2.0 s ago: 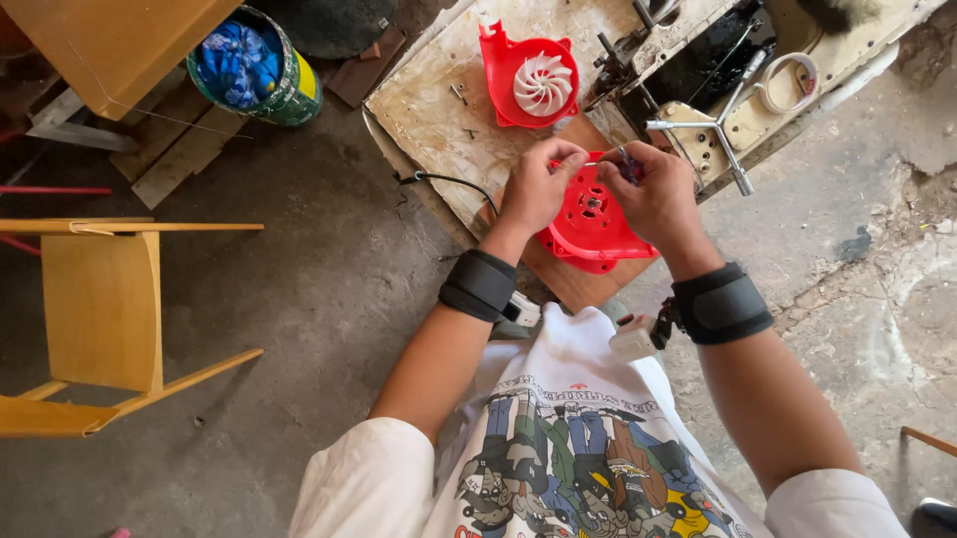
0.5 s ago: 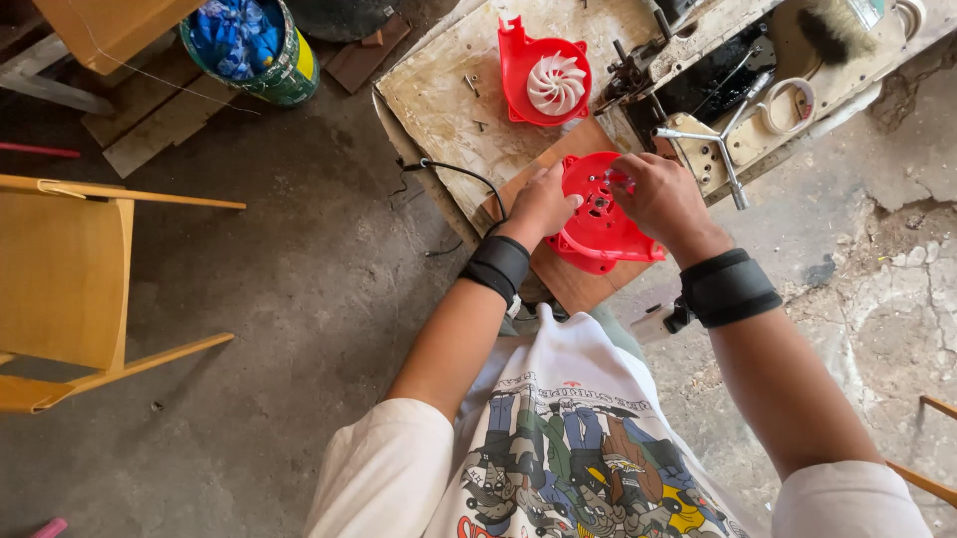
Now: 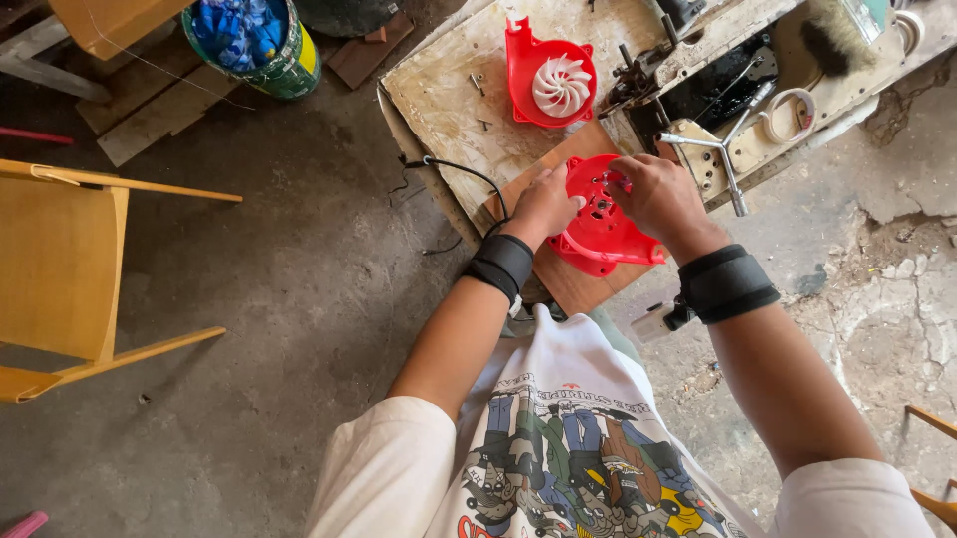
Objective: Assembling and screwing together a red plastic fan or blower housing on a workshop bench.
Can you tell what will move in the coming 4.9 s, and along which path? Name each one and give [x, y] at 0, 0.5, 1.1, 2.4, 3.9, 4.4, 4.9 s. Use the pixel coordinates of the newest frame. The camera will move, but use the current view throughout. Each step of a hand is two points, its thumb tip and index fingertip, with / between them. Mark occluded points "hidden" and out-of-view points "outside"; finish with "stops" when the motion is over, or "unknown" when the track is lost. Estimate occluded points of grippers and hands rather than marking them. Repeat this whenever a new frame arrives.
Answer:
right hand: [610, 187]/[612, 173] [606, 166]/[628, 175] [611, 182]/[612, 169] [606, 188]/[604, 168] [608, 179]/[627, 174] [608, 188]/[603, 177] [618, 182]/[625, 162]

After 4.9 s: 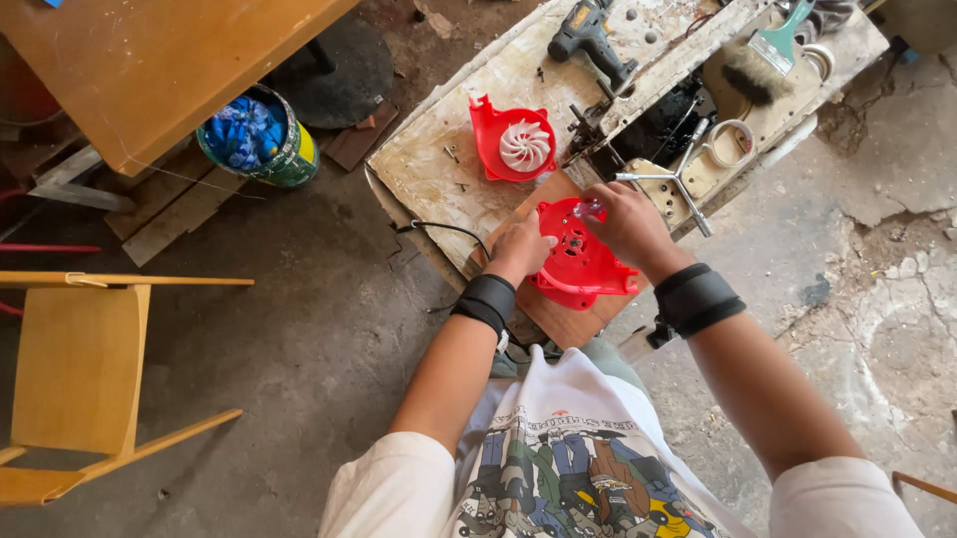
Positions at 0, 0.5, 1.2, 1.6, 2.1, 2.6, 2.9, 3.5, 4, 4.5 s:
right hand: [583, 220]/[588, 202] [579, 226]/[579, 207] [576, 216]/[582, 199] [576, 223]/[571, 208] [574, 226]/[565, 216] [578, 222]/[578, 206] [579, 222]/[578, 207] [575, 217]/[596, 216] [578, 222]/[574, 206] [576, 232]/[563, 222]

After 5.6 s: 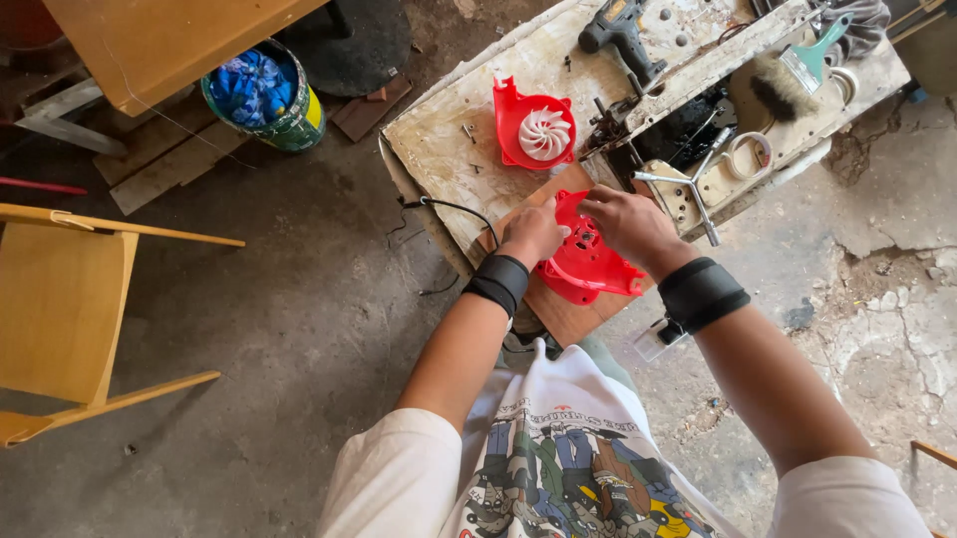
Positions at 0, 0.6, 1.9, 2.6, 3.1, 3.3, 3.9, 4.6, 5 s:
right hand: [591, 221]/[579, 211] [596, 214]/[596, 205] [598, 218]/[598, 199] [575, 215]/[595, 208] [594, 219]/[597, 199] [591, 217]/[592, 199] [594, 217]/[578, 204] stops

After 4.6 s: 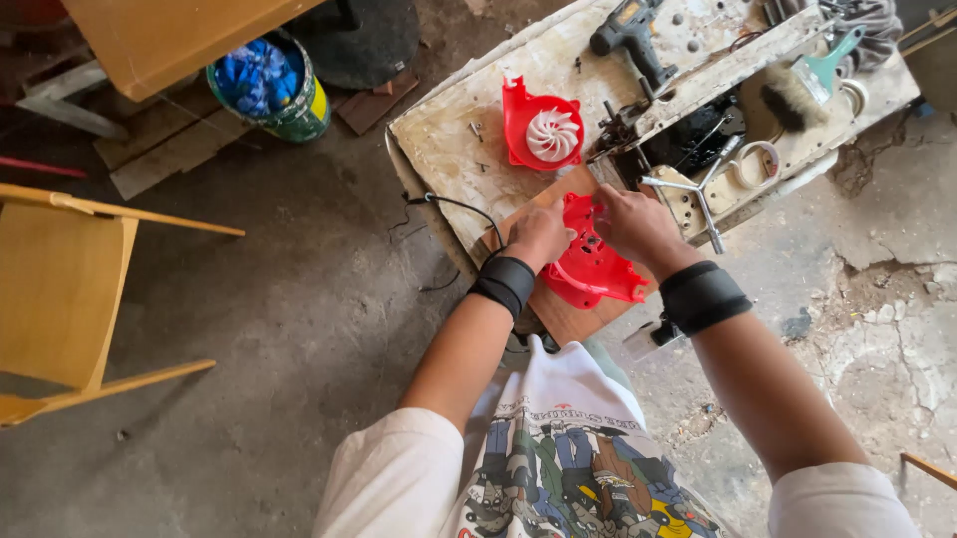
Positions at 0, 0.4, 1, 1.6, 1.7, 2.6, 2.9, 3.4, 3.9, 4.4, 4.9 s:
red blower housing with motor: [592, 251] [589, 250] [591, 246] [587, 245] [586, 248] [593, 244] [590, 245] [599, 238] [565, 244] stops
stubby screwdriver: [598, 211] [602, 215] hidden hidden hidden hidden hidden [737, 251] [773, 276] [727, 245] [735, 271]
left hand: [573, 232]/[559, 202] [574, 232]/[559, 205] [575, 232]/[560, 206] [573, 229]/[559, 205] [572, 229]/[560, 203] [570, 226]/[555, 205] [568, 227]/[552, 208] [558, 230]/[544, 214] [467, 313]/[463, 311] [457, 388]/[453, 383] [473, 283]/[449, 253]
right hand: [595, 220]/[597, 203] [600, 221]/[592, 204] [596, 220]/[594, 212] [590, 217]/[602, 204] [589, 217]/[601, 203] [587, 214]/[599, 203] [583, 211]/[595, 208] [720, 250]/[721, 240] [761, 277]/[771, 267] [716, 252]/[715, 244] [723, 275]/[724, 271]

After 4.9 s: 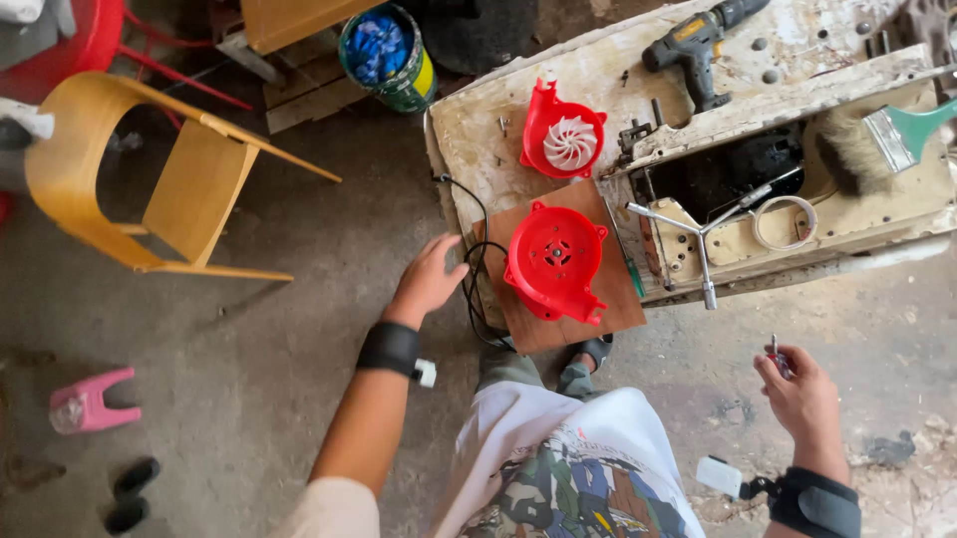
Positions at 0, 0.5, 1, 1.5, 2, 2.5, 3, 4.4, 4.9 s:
white plastic impeller: [570, 143] [567, 160] [562, 112] [553, 224] [555, 223] [560, 224] [566, 239] stops
stubby screwdriver: [779, 360] outside [738, 513] [670, 293] [611, 267] [624, 237] [616, 233] [676, 250] [706, 428]
left hand: [465, 267]/[455, 234] [549, 176]/[560, 149] [552, 144]/[552, 114] [532, 249]/[548, 224] [539, 243]/[552, 222] [538, 246]/[558, 225] [554, 242]/[540, 195] [513, 180]/[505, 173] [521, 125]/[523, 124]
right hand: [758, 358]/[768, 356] outside [716, 493]/[730, 504] [661, 292]/[666, 282] [595, 259]/[605, 251] [589, 238]/[620, 230] [577, 246]/[620, 227] [648, 245]/[687, 230] [682, 405]/[715, 411]

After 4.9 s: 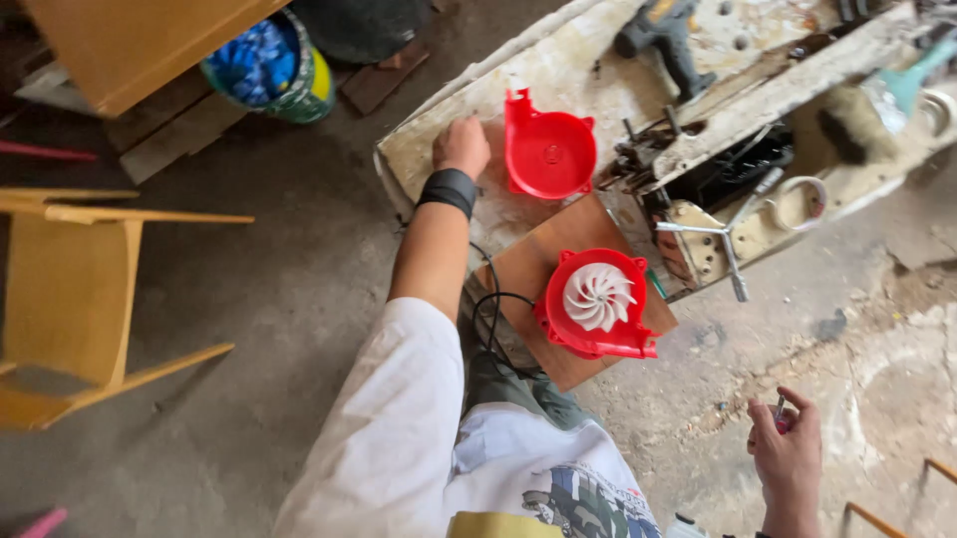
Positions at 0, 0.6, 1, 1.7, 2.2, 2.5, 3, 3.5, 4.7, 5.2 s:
stubby screwdriver: [781, 415] [783, 385] [756, 332] [671, 364] [642, 328] [640, 334] [634, 327] hidden [532, 211] [529, 224]
Y-shaped socket wrench: [725, 230] [725, 230] [725, 230] [725, 230] [725, 230] [725, 230] [725, 230] [725, 230] [725, 230] [729, 211]
small metal nut: hidden hidden [560, 249] [627, 335] [612, 320] [611, 328] [608, 323] [602, 303] [614, 290] [614, 290]
left hand: [473, 134]/[473, 130] [512, 138]/[505, 136] [549, 245]/[558, 240] [638, 336]/[629, 313] [588, 346]/[585, 320] [588, 340]/[584, 314] [586, 338]/[584, 313] [595, 344]/[595, 314] [514, 209]/[514, 207] [450, 251]/[443, 243]
right hand: [755, 402]/[777, 392] [753, 367]/[778, 353] [719, 322]/[737, 296] [646, 355]/[636, 343] [623, 325]/[617, 316] [617, 329]/[614, 321] [611, 325]/[615, 316] [614, 307]/[612, 305] [786, 339]/[801, 321] [738, 252]/[761, 239]

